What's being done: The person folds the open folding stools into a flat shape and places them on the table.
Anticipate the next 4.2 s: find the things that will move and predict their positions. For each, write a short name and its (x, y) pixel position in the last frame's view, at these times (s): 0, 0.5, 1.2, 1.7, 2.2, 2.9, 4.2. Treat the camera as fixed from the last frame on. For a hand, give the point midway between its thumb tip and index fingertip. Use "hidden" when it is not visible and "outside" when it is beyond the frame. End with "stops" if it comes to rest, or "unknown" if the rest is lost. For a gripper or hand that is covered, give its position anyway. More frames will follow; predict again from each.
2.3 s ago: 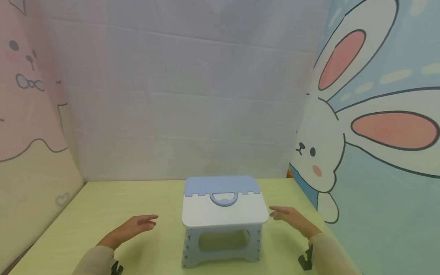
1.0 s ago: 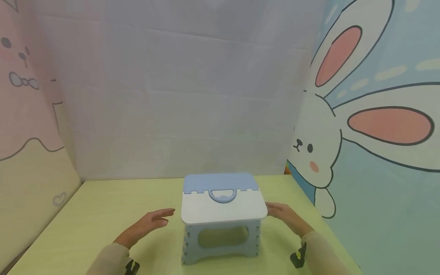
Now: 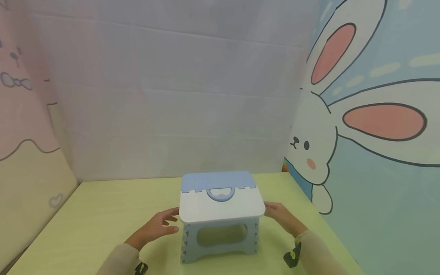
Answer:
left hand: (180, 217) (186, 220) (189, 218) stops
right hand: (257, 206) (253, 208) (254, 207) (251, 209) (250, 212) (248, 212) (246, 213)

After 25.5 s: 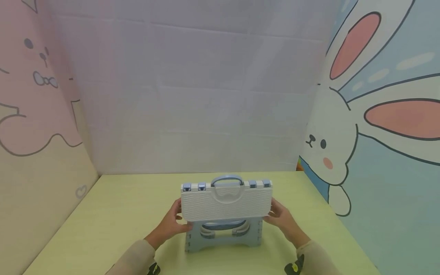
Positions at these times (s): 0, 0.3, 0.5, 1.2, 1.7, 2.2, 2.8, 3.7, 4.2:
left hand: (190, 211) (193, 212) (194, 213) (195, 218) stops
right hand: (261, 206) (255, 209) stops

